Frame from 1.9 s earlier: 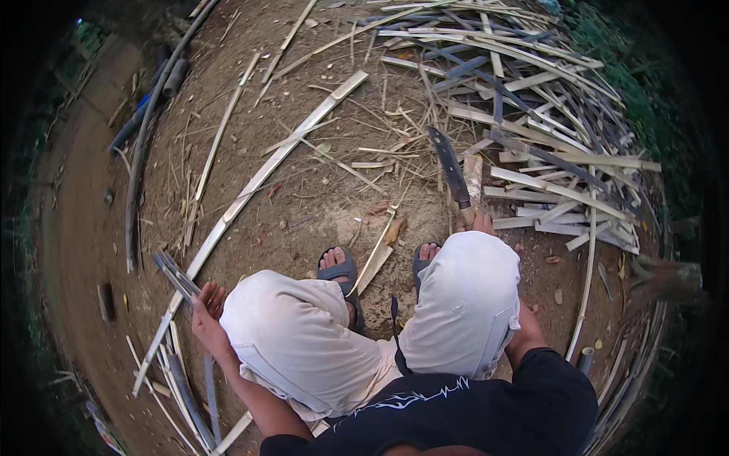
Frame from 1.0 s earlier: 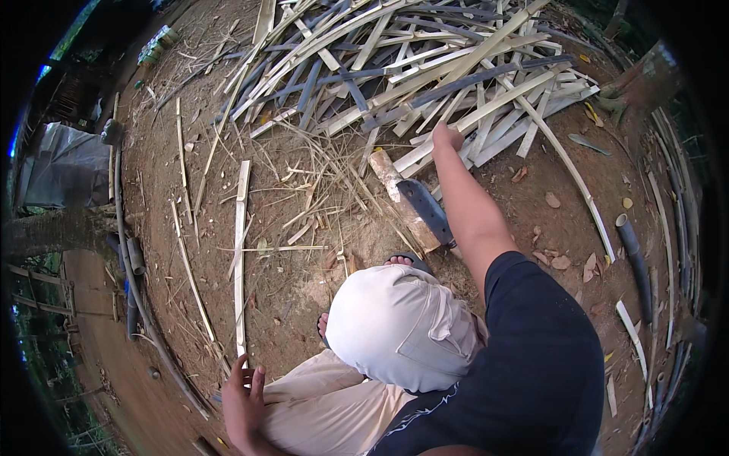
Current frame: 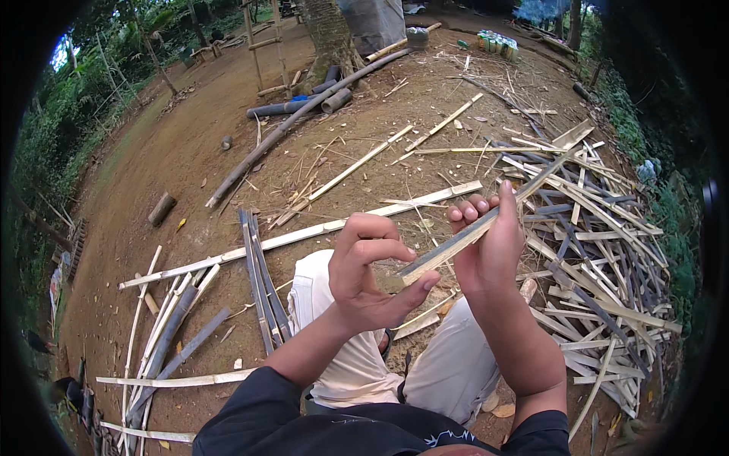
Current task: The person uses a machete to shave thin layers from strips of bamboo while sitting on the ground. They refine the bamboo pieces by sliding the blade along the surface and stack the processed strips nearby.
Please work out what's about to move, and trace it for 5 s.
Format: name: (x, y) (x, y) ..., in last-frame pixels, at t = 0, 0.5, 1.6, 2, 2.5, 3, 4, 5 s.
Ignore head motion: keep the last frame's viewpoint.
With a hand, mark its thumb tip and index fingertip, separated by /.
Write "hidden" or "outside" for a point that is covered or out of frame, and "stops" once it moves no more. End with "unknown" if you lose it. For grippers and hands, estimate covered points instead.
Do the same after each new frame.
machete with holes in the blade: hidden hidden hidden (604, 254) (404, 276) (433, 259) (418, 265) (426, 263)
bamboo strip with one pale and one dark side: (505, 206) (365, 205) (358, 260) (365, 264) (360, 287) (361, 300) (346, 291) (325, 315)
left hand: (432, 270)/(410, 246) (253, 186)/(276, 219) (211, 252)/(240, 282) (221, 256)/(253, 286) (221, 283)/(255, 309) (224, 286)/(256, 313) (202, 286)/(227, 315) (176, 286)/(196, 318)
right hand: (507, 182)/(490, 202) (489, 229)/(480, 230) (497, 374)/(503, 375) (594, 305)/(598, 299) (439, 306)/(440, 287) (453, 299)/(455, 285) (446, 292)/(449, 281) (448, 294)/(452, 284)

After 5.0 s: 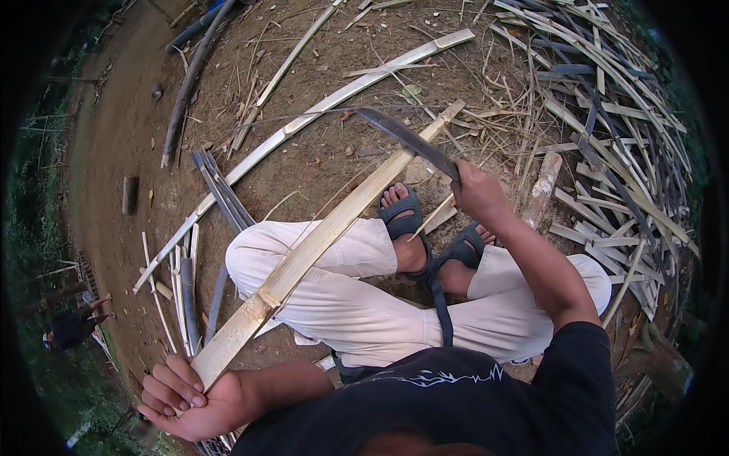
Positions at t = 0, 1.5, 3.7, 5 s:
machete with holes in the blade: (419, 147) (423, 160) (522, 191) (507, 165)
bamboo strip with one pale and one dark side: (313, 247) (322, 250) (478, 22) (358, 177)
left hand: (139, 406)/(174, 415) (155, 440)/(191, 437) unknown
right hand: (456, 181)/(460, 168) (465, 187)/(466, 171) (438, 148)/(448, 166) (490, 198)/(509, 190)

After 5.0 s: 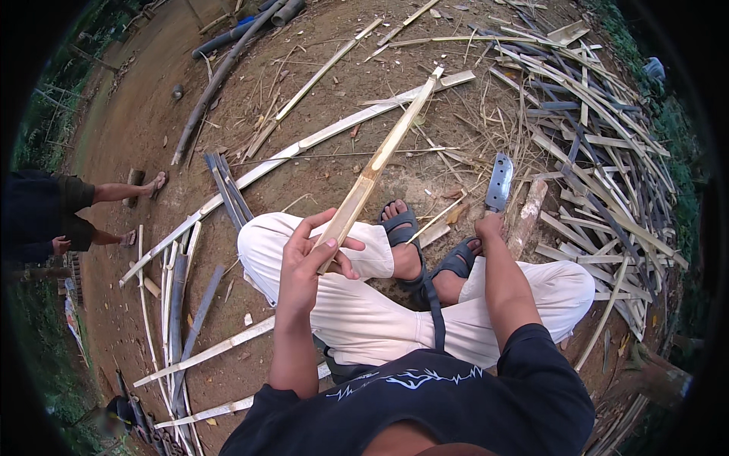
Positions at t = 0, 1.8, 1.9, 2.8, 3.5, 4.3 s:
machete with holes in the blade: (498, 192) (412, 185) (412, 185) (503, 161) (352, 227) (364, 236)
bamboo strip with one pale and one dark side: (378, 163) (318, 173) (317, 165) (373, 149) (396, 173) (380, 186)
left hand: (332, 237)/(337, 213) (251, 233)/(290, 248) (238, 233)/(276, 245) (171, 215)/(219, 239) (235, 239)/(277, 254) (199, 276)/(237, 292)

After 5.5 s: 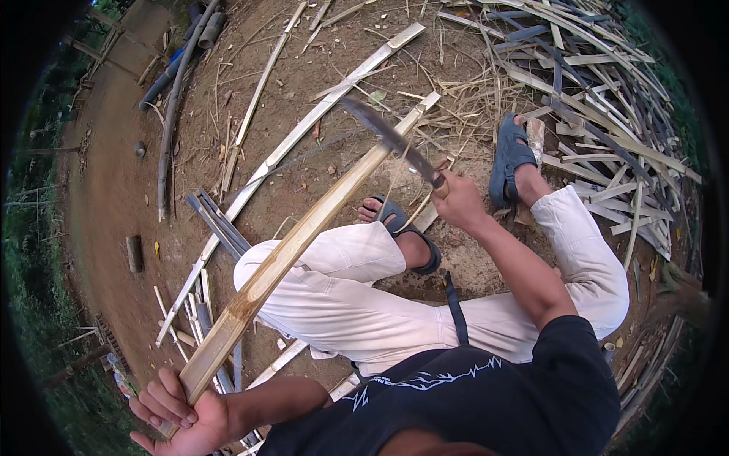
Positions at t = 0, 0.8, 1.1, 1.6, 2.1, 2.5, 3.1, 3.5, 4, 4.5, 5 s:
machete with holes in the blade: (403, 148) (435, 122) (353, 209) (404, 151) (451, 109) (428, 119) (438, 115) (438, 109) (393, 173) (425, 138) (400, 155)
bamboo strip with one pale and one dark side: (296, 243) (289, 218) (286, 231) (309, 240) (311, 233) (307, 216) (301, 216) (299, 224) (278, 247) (277, 255) (274, 251)
left hand: (132, 434)/(154, 422) (112, 382)/(136, 392) (123, 419)/(145, 415) outside/(168, 450) (139, 454)/(168, 449) (128, 408)/(149, 412) (124, 397)/(143, 403) (121, 399)/(141, 406) (95, 422)/(114, 430) (98, 423)/(118, 436) (104, 417)/(122, 424)
right hand: (439, 188)/(444, 178) (447, 163)/(456, 157) (424, 207)/(428, 195) (447, 195)/(451, 188) (464, 160)/(467, 155) (448, 161)/(451, 151) (456, 157)/(462, 153) (452, 150)/(458, 147) (433, 204)/(439, 191) (437, 181)/(443, 178) (421, 203)/(427, 194)

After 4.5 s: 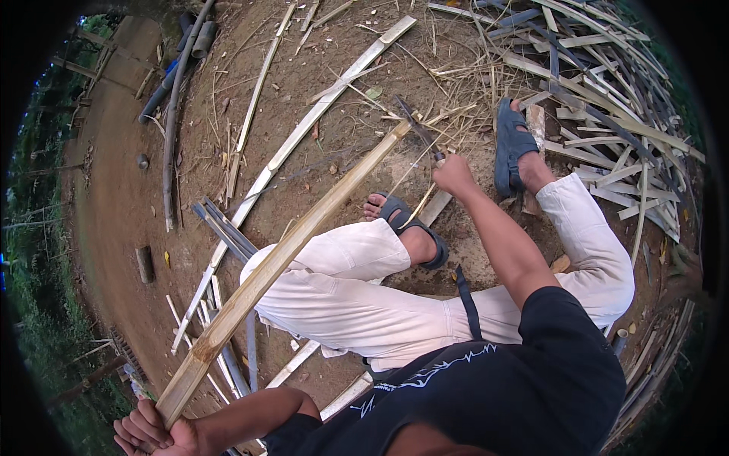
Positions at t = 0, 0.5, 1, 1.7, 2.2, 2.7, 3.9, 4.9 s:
machete with holes in the blade: (421, 131) (397, 150) (375, 173) (406, 153) (400, 154) (427, 135) (395, 170) (457, 190)
bamboo strip with one pale and one dark side: (279, 259) (276, 255) (276, 269) (286, 273) (288, 265) (286, 262) (286, 274) (76, 411)
left hand: (114, 433)/(135, 444) (120, 427)/(138, 432) (138, 438)/(158, 430) (143, 445)/(165, 441) (147, 443)/(168, 439) (137, 431)/(160, 437) outside unknown
right hand: (436, 173)/(441, 169) (421, 196)/(426, 187) (426, 193)/(429, 184) (442, 188)/(443, 181) (443, 186)/(444, 177) (444, 180)/(447, 174) (438, 202)/(439, 194) (396, 186)/(412, 137)

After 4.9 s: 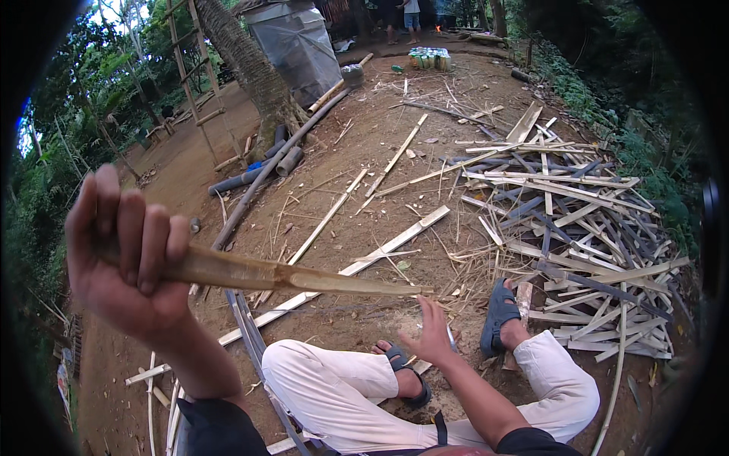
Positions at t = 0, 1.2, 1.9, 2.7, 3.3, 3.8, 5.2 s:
machete with holes in the blade: (451, 339) (451, 339) (447, 330) (399, 324) (378, 342) (420, 275) (432, 249)
bamboo strip with one pale and one dark side: (279, 276) (392, 277) (383, 328) (366, 350) (356, 358) (356, 348) (364, 340)
left hand: (72, 181)/(88, 227) (363, 377)/(366, 392) (347, 392)/(358, 385) (321, 413)/(336, 413) (317, 411)/(332, 412) (314, 411)/(327, 411) (296, 412)/(313, 413)
right hand: (403, 332)/(422, 299) (430, 251)/(420, 258) (443, 355)/(457, 345) (417, 361)/(410, 336) (419, 348)/(408, 325) (441, 308)/(436, 284) (450, 273)/(448, 262)

